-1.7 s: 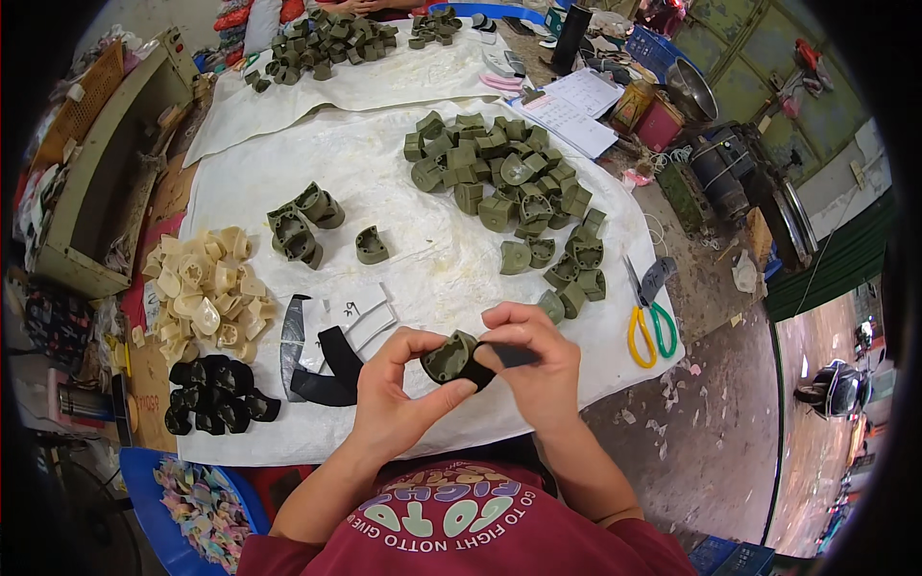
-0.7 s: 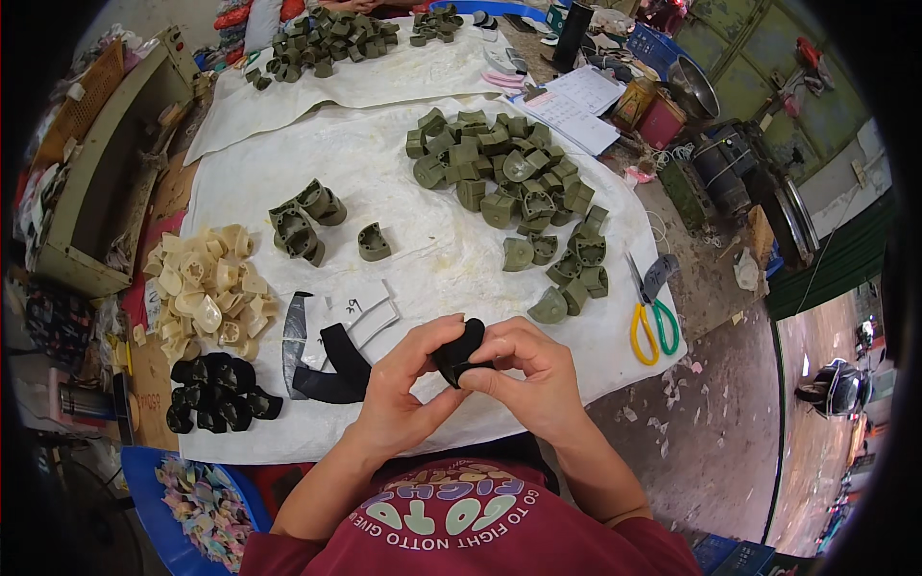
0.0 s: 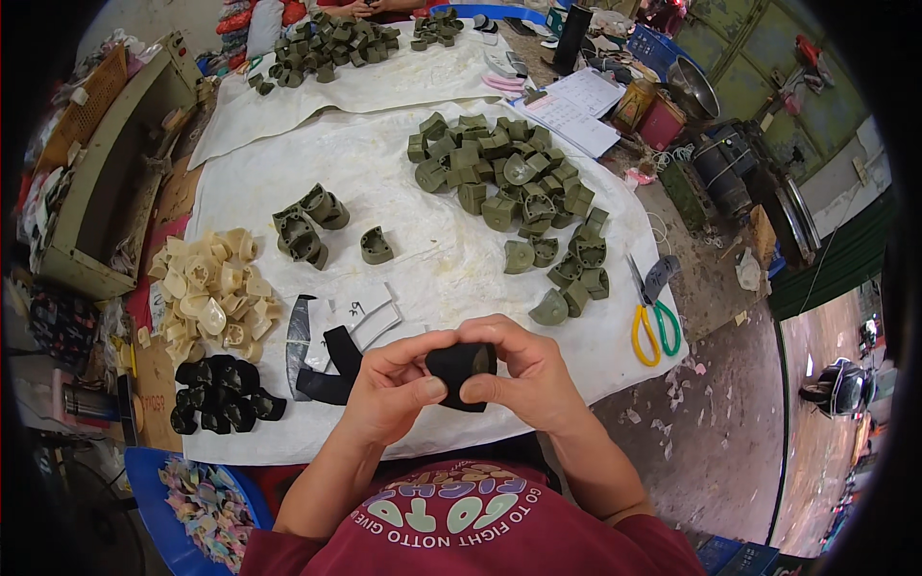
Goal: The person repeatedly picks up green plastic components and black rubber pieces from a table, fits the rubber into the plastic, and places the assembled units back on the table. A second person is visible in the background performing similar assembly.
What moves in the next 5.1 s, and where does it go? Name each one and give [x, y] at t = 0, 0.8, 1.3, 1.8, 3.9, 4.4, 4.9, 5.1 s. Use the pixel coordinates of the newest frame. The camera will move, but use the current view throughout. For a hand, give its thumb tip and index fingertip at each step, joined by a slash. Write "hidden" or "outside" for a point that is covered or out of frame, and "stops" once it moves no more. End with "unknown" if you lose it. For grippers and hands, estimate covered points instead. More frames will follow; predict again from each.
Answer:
green plastic heel block: [464, 370] [461, 308] [442, 323] [451, 320] [413, 293] [412, 331] [422, 324] [412, 333]
black curved strip: [458, 374] [455, 308] [440, 323] [449, 316] [407, 313] [421, 350] [428, 340] [409, 328]
left hand: [443, 386]/[448, 329] [446, 342]/[458, 320] [462, 335]/[439, 295] [449, 340]/[458, 303] [426, 336]/[385, 256] [394, 347]/[400, 262] [405, 343]/[378, 250] [399, 341]/[374, 255]
right hand: [463, 382]/[465, 342] [447, 323]/[445, 297] [443, 322]/[432, 293] [457, 283]/[434, 284] [430, 291]/[424, 262] [402, 366]/[389, 289] [442, 312]/[406, 291] [430, 304]/[396, 290]

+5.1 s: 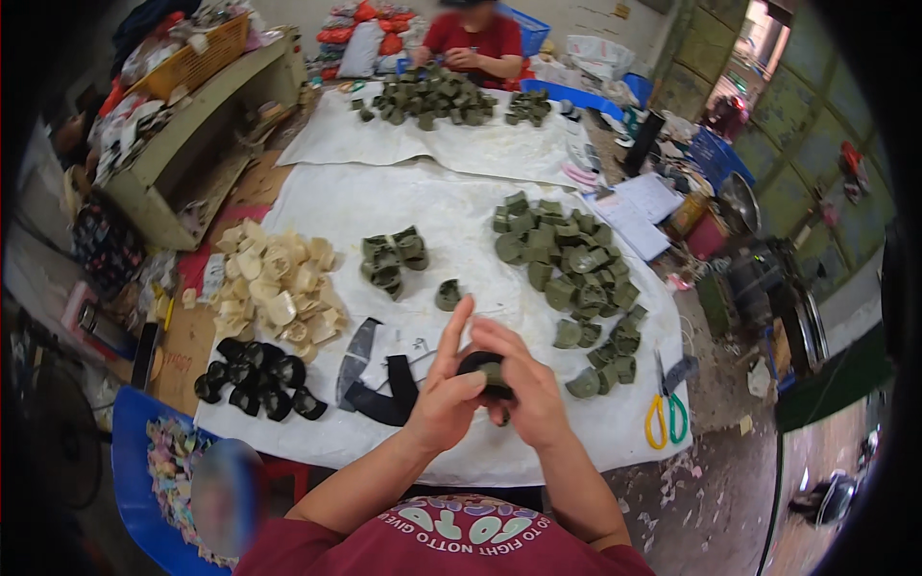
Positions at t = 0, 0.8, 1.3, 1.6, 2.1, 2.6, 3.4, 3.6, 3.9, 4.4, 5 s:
black curved strip: [402, 384] [402, 384] [402, 384] [411, 387] [509, 377] [530, 380] [506, 376] [528, 359] [535, 368] [524, 369] [503, 391]
left hand: [479, 378]/[468, 303] [243, 314]/[232, 310] [296, 325]/[280, 300] [374, 369]/[364, 341] [484, 387]/[490, 371] [480, 366]/[506, 361] [493, 378]/[504, 358] [490, 378]/[510, 353] [498, 383]/[517, 359] [495, 384]/[507, 363] [476, 356]/[490, 362]
right hand: [511, 355]/[480, 337] [521, 387]/[518, 367] [461, 403]/[465, 384] [413, 392]/[416, 356] [503, 386]/[509, 387] [551, 392]/[538, 395] [512, 379]/[509, 373] [514, 374]/[506, 370] [520, 377]/[509, 375] [512, 380]/[508, 381] [503, 390]/[502, 388]

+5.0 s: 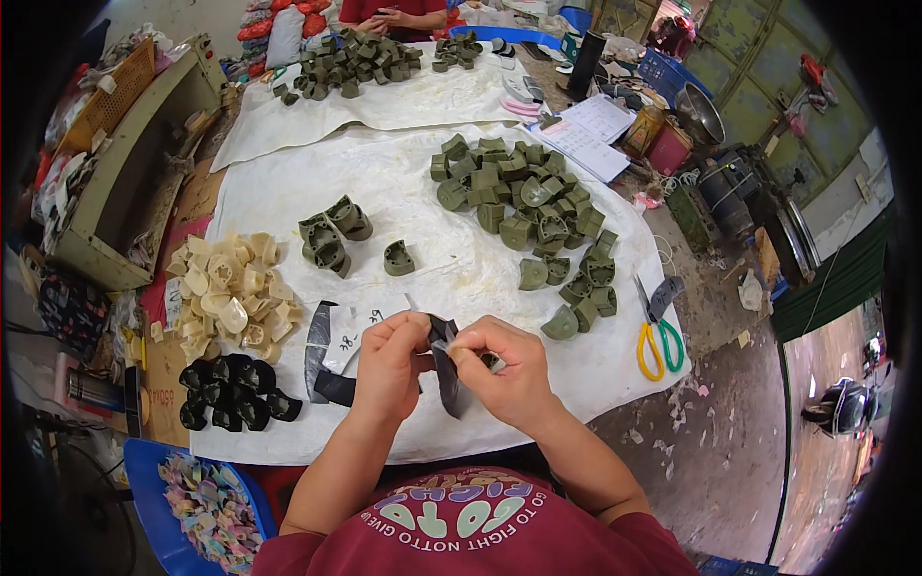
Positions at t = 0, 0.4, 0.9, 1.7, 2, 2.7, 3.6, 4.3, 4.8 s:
black curved strip: [444, 360] [439, 354] [436, 331] [474, 370] [427, 293] [544, 401] [527, 374] [492, 385] [498, 387]
green plastic heel block: [490, 361] [490, 361] [490, 361] [490, 361] [490, 361] [490, 361] [459, 368] stops
clear backing film: [449, 372] [445, 343] [444, 350] [539, 447] [594, 463] hidden hidden hidden hidden
left hand: [425, 321]/[442, 324] [427, 316]/[440, 312] [430, 315]/[443, 322] [423, 305]/[432, 313] [395, 282]/[408, 289] [553, 456]/[570, 443] [443, 359]/[464, 343] [425, 357]/[460, 327] [479, 391]/[460, 322]
right hand: [461, 352]/[459, 351] [460, 352]/[460, 346] [456, 340]/[452, 364] [576, 475]/[574, 482] [601, 502]/[597, 507] [561, 432]/[537, 436] [532, 379]/[525, 366] [500, 385]/[492, 319] [498, 384]/[495, 322]

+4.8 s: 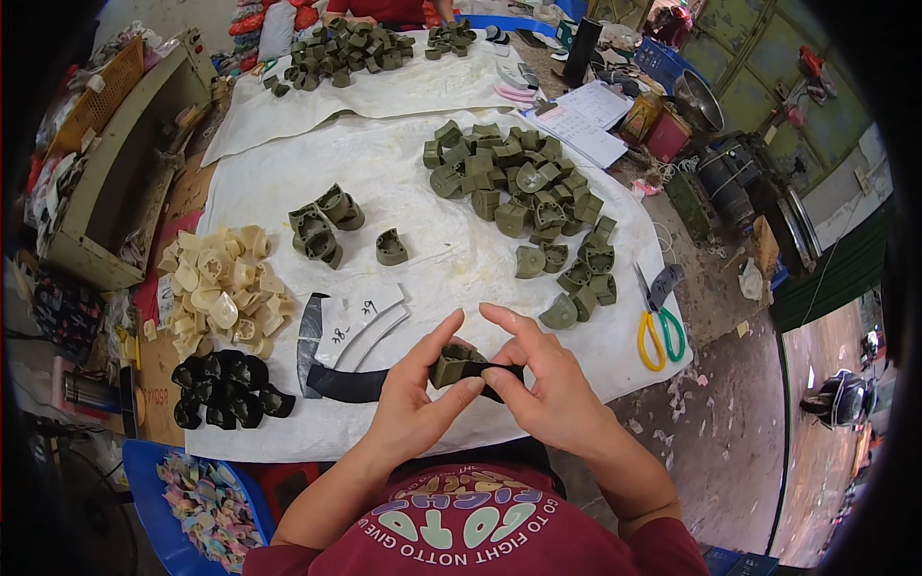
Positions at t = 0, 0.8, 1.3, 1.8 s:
black curved strip: [494, 379] [528, 345] [534, 353] [534, 361]
green plastic heel block: [455, 364] [494, 387] [498, 365] [504, 378]
left hand: [475, 383]/[453, 312] [503, 408]/[478, 328] [496, 396]/[457, 306] [495, 410]/[474, 319]
right hand: [494, 376]/[490, 311] [529, 357]/[507, 342] [528, 365]/[519, 341] [527, 365]/[520, 344]

